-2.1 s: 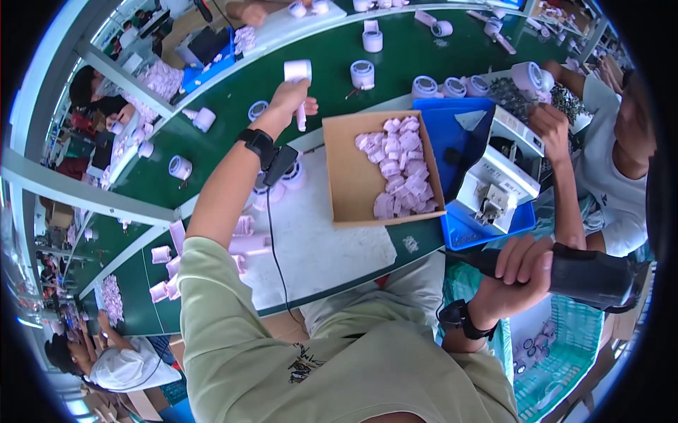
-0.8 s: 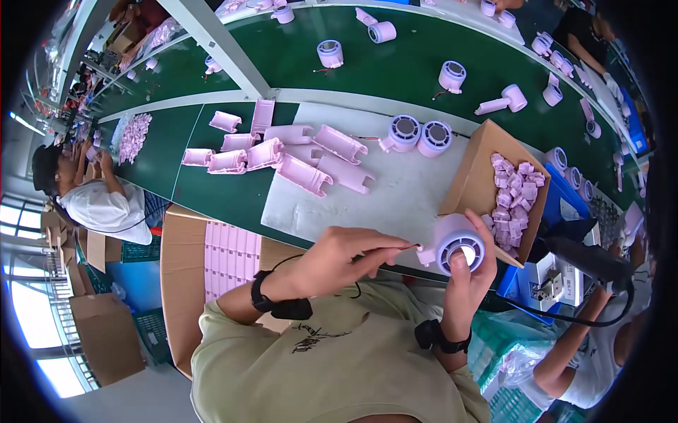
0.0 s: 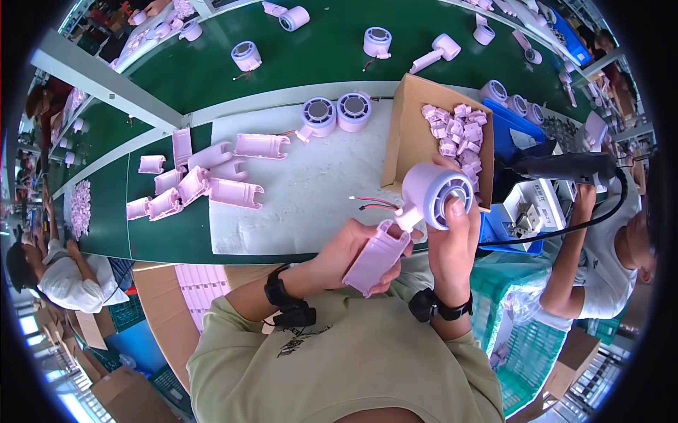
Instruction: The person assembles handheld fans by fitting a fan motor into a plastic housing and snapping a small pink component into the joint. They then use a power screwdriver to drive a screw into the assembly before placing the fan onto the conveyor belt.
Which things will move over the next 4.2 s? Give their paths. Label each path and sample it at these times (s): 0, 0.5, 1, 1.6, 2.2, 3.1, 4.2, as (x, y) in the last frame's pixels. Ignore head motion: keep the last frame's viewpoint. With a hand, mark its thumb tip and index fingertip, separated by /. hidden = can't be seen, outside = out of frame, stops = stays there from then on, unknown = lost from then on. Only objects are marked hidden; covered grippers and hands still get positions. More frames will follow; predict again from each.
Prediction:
black power screwdriver: (561, 167) (561, 167) (561, 167) (561, 167) (561, 167) (561, 167) (588, 287)
round lilac fan motor: (436, 196) (381, 185) (367, 169) (382, 169) (376, 181) (318, 174) (441, 211)
pink handle housing: (376, 259) (358, 242) (356, 244) (386, 243) (389, 260) (347, 249) (407, 268)
small pink joint clip: hidden hidden hidden (390, 210) (382, 222) (334, 215) (412, 242)
left hand: (384, 234)/(412, 237) (362, 239)/(399, 226) (352, 216)/(396, 201) (387, 233)/(401, 196) (378, 226)/(400, 205) (318, 208)/(352, 198) (414, 229)/(425, 242)
right hand: (452, 200)/(439, 164) (432, 161)/(436, 142) (452, 146)/(458, 133) (388, 233)/(396, 211) (384, 247)/(390, 233) (529, 178)/(580, 203) (567, 255)/(573, 254)

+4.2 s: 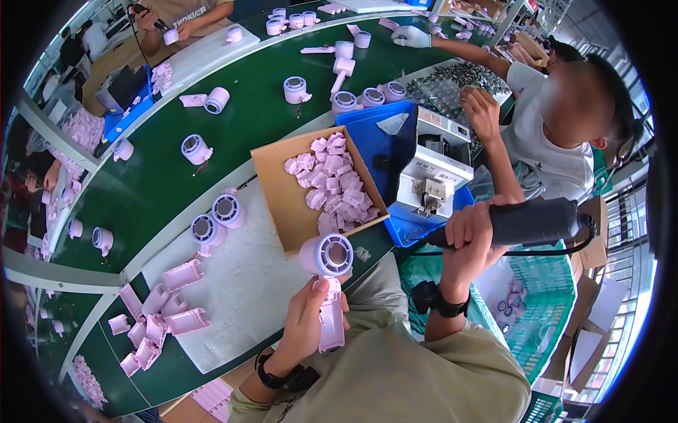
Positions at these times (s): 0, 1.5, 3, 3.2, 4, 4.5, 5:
black power screwdriver: (514, 224) (427, 294) (426, 134) stops
round lilac fan motor: (327, 255) (331, 224) (160, 157) (224, 111) stops
pink handle housing: (331, 315) (349, 290) (180, 185) (245, 128) stops
small pink joint clip: (329, 288) (330, 267) hidden hidden hidden hidden hidden
round lilac fan motor: (296, 89) (296, 89) (296, 89) (296, 89) (311, 72) (229, 267) (229, 186)
pink handle housing: (182, 276) (182, 276) (182, 276) (182, 276) (182, 276) (198, 280) (246, 301)
left hand: (320, 280)/(345, 278) (314, 260)/(343, 254) (169, 168)/(159, 176) (200, 230)/(191, 214) (261, 308)/(243, 287) (211, 280)/(197, 259) (251, 311)/(252, 287)
right hand: (479, 204)/(486, 198) (428, 274)/(440, 258) (240, 155)/(245, 131) (280, 83)/(290, 64) (330, 69)/(352, 70) (239, 261)/(261, 233) (262, 178)/(275, 136)

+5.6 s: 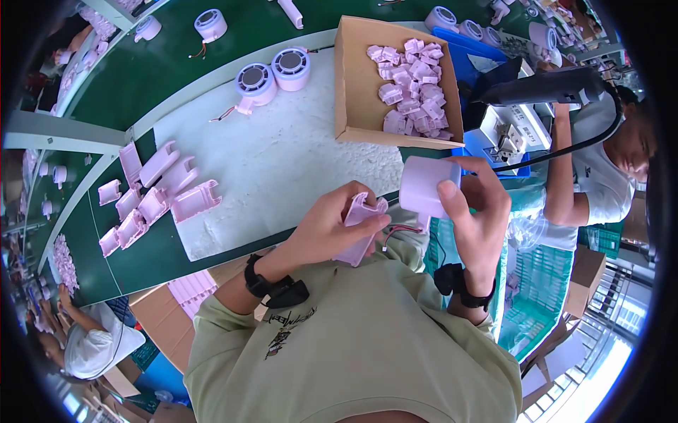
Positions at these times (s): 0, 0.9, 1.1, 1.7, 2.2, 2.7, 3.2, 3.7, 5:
black power screwdriver: (542, 88) (542, 88) (542, 88) (542, 88) (542, 88) (542, 88) (563, 124) (579, 167) (554, 201)
round lilac fan motor: (429, 187) (331, 139) (305, 121) (325, 122) (347, 159) (296, 185) (348, 114) (412, 129) (410, 114)
pink handle housing: (359, 229) (318, 215) (300, 200) (345, 207) (390, 223) (384, 223) (380, 210) (414, 204) (411, 199)
small pink joint clip: hidden hidden (427, 97) (339, 172) (360, 194) (332, 199) (326, 183) (379, 184) (406, 170)
left hand: (383, 223)/(384, 209) (288, 188)/(363, 160) (283, 162)/(351, 143) (347, 200)/(355, 158) (348, 195)/(366, 154) (326, 212)/(340, 172) (297, 167)/(335, 171) (371, 162)/(393, 180) (394, 148)/(413, 161)
right hand: (436, 187)/(454, 166) (431, 109)/(431, 97) (437, 114)/(432, 96) (361, 193)/(352, 167) (371, 198)/(367, 179) (337, 215)/(323, 228) (536, 100)/(541, 99) (564, 143)/(564, 143) (575, 214)/(582, 185)

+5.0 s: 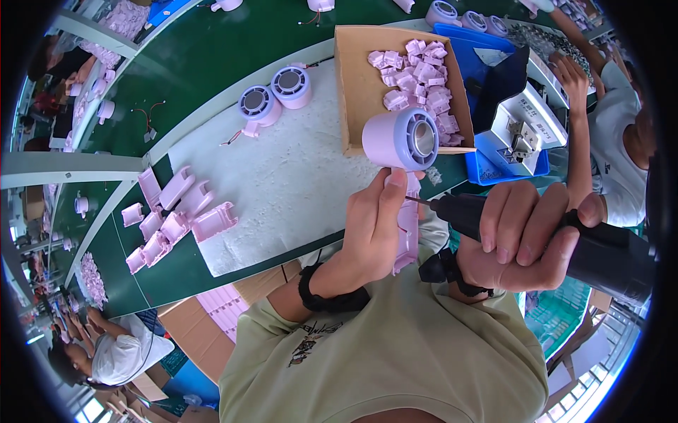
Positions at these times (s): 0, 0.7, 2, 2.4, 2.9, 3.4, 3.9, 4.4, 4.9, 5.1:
black power screwdriver: (551, 238) (552, 77) stops
round lilac fan motor: (400, 140) (194, 41) outside stops
pink handle housing: (406, 227) (209, 63) (286, 21) stops
round lilac fan motor: (321, 4) (321, 4) outside (333, 195) (370, 149) (374, 182) (334, 160) (330, 141) (331, 151) (328, 163)
pink handle housing: (213, 222) (213, 222) (213, 222) (224, 223) (271, 205) (351, 237) (330, 236) (352, 221) (354, 227) (361, 227)
left hand: (394, 170)/(419, 176) (215, 58)/(218, 61) (234, 61)/(224, 68) (226, 223)/(216, 197) (288, 218)/(284, 203) (364, 214)/(382, 216) (297, 201)/(365, 183) (348, 210)/(366, 169) (343, 204)/(363, 179) (344, 208)/(365, 181)
right hand: (579, 245)/(588, 214) (428, 137)/(479, 120) outside (319, 210)/(329, 171) (355, 182)/(367, 118) (385, 205)/(367, 146) (405, 116)/(390, 98) (369, 192)/(363, 172) (363, 206)/(355, 192) (361, 209)/(359, 191)

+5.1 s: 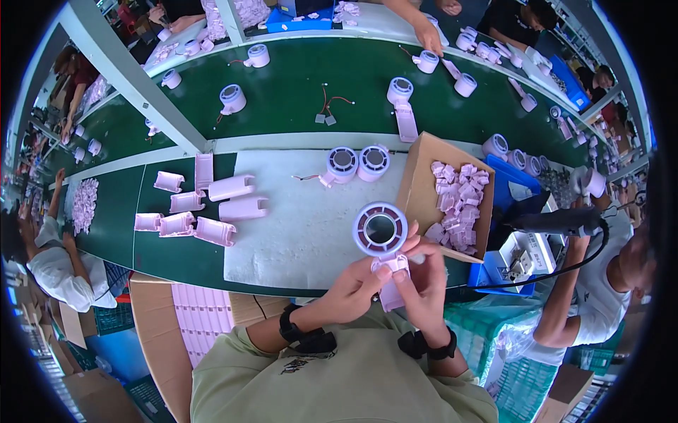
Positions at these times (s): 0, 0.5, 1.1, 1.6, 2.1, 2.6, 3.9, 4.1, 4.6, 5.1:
black power screwdriver: (553, 222) (553, 222) (553, 222) (553, 222) (553, 222) (553, 222) (577, 308) (575, 290) (554, 323) (523, 330)
round lilac fan motor: (379, 229) (351, 232) (276, 210) (271, 208) (267, 206) (270, 208) (435, 283) (448, 278) (455, 255) (446, 252)
pink handle housing: (391, 286) (377, 282) (313, 254) (308, 253) (307, 251) (309, 254) (402, 331) (413, 326) (425, 310) (421, 308)
small pink joint clip: (390, 264) (371, 261) hidden hidden hidden hidden (401, 310) (409, 304) (427, 290) (427, 287)
small grey component with red wire: (321, 114) (321, 114) (342, 110) (366, 13) hidden hidden hidden hidden hidden hidden
small grey component with red wire: (331, 117) (331, 117) (331, 117) (331, 117) (317, 115) hidden hidden hidden hidden hidden
left hand: (384, 267)/(402, 254) (371, 249)/(389, 250) (311, 231)/(327, 235) (315, 232)/(331, 236) (316, 228)/(331, 231) (315, 229)/(331, 232) (413, 298)/(419, 306) (430, 299)/(433, 309) (442, 279)/(447, 291) (436, 273)/(444, 288)
right hand: (403, 271)/(405, 258) (381, 272)/(373, 271) (344, 109)/(358, 115) (383, 10)/(393, 21) (342, 111)/(353, 114) (376, 17)/(382, 20) (585, 290)/(583, 282) (571, 265)/(573, 261) (565, 311)/(570, 295) (543, 340)/(557, 313)

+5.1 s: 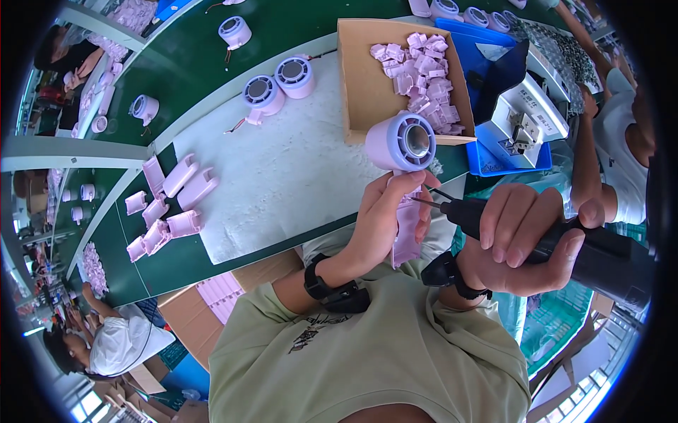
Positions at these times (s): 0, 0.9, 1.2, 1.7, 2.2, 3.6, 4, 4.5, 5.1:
black power screwdriver: (551, 243) (574, 228) (586, 159) (539, 62) stops
round lilac fan motor: (402, 143) (298, 50) (204, 28) (175, 33) stops
pink handle housing: (406, 224) (293, 152) (202, 57) (189, 58) stops
round lilac fan motor: (234, 32) (234, 32) (234, 32) (228, 5) (286, 119) (380, 106) (359, 153) (298, 134) (233, 173)
pink handle housing: (197, 188) (197, 188) (197, 188) (197, 188) (197, 188) (330, 233) (344, 222) (314, 212) (317, 200)
left hand: (413, 173)/(434, 188) (311, 95)/(326, 100) (211, 38)/(205, 48) (289, 23)/(269, 4) (308, 149)/(284, 85) (331, 202)/(365, 199) (363, 190)/(382, 199) (274, 177)/(349, 155) (312, 189)/(320, 147)
right hand: (584, 249)/(596, 202) (606, 237)/(615, 191) (560, 141)/(576, 128) (436, 157)/(459, 133) (334, 137)/(342, 76) (412, 123)/(408, 89) (384, 152)/(372, 125) (414, 98)/(400, 80) (399, 106)/(380, 90)

